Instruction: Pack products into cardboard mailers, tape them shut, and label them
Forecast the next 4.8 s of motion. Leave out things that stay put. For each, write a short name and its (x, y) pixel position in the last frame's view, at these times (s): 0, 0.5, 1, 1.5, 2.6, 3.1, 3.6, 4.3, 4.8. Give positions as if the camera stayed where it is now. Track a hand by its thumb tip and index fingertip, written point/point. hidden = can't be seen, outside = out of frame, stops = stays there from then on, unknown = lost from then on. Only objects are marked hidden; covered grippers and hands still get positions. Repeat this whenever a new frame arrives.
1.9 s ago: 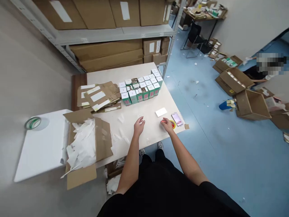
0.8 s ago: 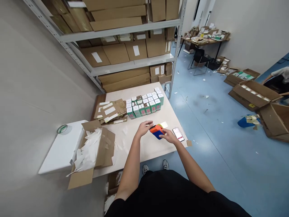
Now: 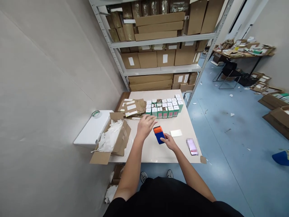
orange and blue tape dispenser: (159, 134) (132, 125) (97, 129) (91, 132) (93, 129) stops
bunch of white backing paper scraps: (136, 143) (136, 143) (136, 143) (136, 143) (134, 142) (134, 141) (132, 143) (133, 149) (124, 138)
left hand: (156, 121)/(156, 118) (98, 131)/(97, 125) (69, 151)/(71, 147) (66, 157)/(69, 154) (139, 148)/(131, 144) (137, 146)/(131, 143) (134, 147)/(130, 143) (131, 153)/(131, 150) (123, 140)/(124, 137)
right hand: (161, 137)/(160, 136) (133, 129)/(134, 127) (96, 133)/(98, 132) (91, 135)/(90, 132) (140, 131)/(141, 126) (138, 141)/(135, 137) (136, 142)/(131, 138) (137, 146)/(136, 146) (125, 136)/(124, 136)

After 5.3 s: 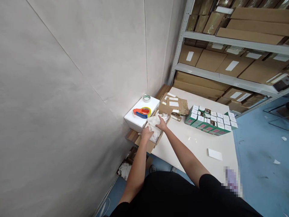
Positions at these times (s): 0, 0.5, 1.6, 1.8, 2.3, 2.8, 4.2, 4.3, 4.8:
small green and white product box: (226, 129) (226, 129) (226, 129) (227, 127) (227, 129) (216, 132) (189, 139) (191, 141) (191, 141)
left hand: (153, 132)/(151, 128) (170, 123)/(169, 114) (228, 132)/(228, 125) (227, 130)/(226, 123) (226, 130)/(227, 125) (214, 133)/(216, 129) (187, 140)/(188, 135) (188, 143)/(191, 136) (190, 144)/(192, 138)
right hand: (156, 125)/(158, 115) (173, 124)/(176, 116) (224, 133)/(226, 126) (226, 135)/(227, 128) (228, 136)/(228, 129) (221, 138)/(219, 132) (189, 146)/(191, 139) (191, 144)/(192, 139) (192, 148)/(193, 140)

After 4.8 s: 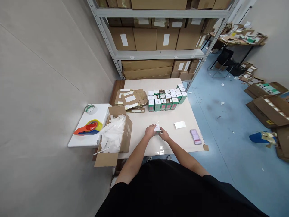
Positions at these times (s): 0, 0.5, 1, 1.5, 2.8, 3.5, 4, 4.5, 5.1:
cream tumbler with metal rim: hidden hidden hidden hidden (155, 125) (159, 117) (159, 116) (162, 114) (162, 112)
left hand: (156, 132)/(157, 126) (154, 124)/(149, 120) (156, 128)/(155, 125) (156, 133)/(155, 124) (155, 134)/(154, 125) (159, 120)/(155, 108) (164, 115)/(155, 102) (166, 112)/(154, 99) (167, 111)/(150, 97)
right hand: (159, 134)/(158, 127) (160, 135)/(159, 127) (159, 132)/(158, 127) (157, 129)/(159, 127) (155, 124)/(157, 119) (158, 113)/(159, 107) (164, 125)/(162, 109) (164, 121)/(166, 105) (162, 121)/(171, 104)

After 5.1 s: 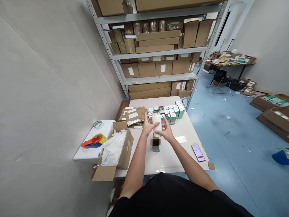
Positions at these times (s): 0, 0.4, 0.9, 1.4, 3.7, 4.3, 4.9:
cream tumbler with metal rim: (157, 124) (157, 126) (156, 127) (155, 127) (156, 144) hidden hidden
left hand: (158, 122)/(145, 112) (160, 123)/(147, 112) (158, 123)/(147, 113) (156, 122)/(146, 114) (151, 141)/(151, 139) (154, 144)/(154, 139) (153, 148)/(155, 143)

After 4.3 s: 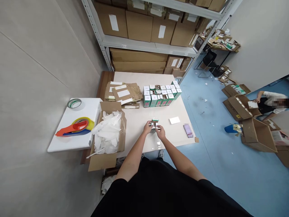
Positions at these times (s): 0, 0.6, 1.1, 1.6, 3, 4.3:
orange and blue tape dispenser: (75, 127) (75, 127) (75, 127) (75, 127) (75, 127) (83, 126)
small green and white product box: (154, 126) (154, 127) (154, 127) (143, 116) (140, 117) (140, 117)
left hand: (152, 126)/(152, 121) (152, 130)/(154, 126) (153, 131)/(155, 126) (143, 122)/(143, 114) (150, 124)/(147, 118) (59, 164)/(48, 161)
right hand: (156, 129)/(157, 127) (157, 130)/(157, 127) (157, 131)/(156, 128) (147, 122)/(144, 115) (160, 124)/(156, 118) (88, 132)/(88, 130)

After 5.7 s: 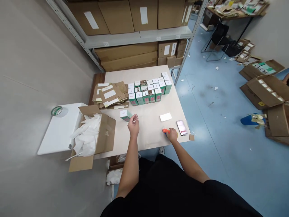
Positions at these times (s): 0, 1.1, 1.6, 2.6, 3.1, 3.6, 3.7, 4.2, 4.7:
brown cardboard mailer with white labels: (112, 93) (112, 93) (112, 94) (103, 80) (126, 97) (137, 122) (137, 126) (135, 130) (136, 130)
left hand: (136, 119)/(136, 115) (92, 103)/(91, 99) (103, 102)/(103, 100) (80, 85)/(84, 84) (107, 104)/(104, 99) (127, 130)/(118, 124) (128, 132)/(118, 126) (126, 137)/(122, 133) (128, 138)/(128, 136)
right hand: (167, 132)/(168, 130) (111, 102)/(108, 96) (115, 102)/(114, 98) unknown

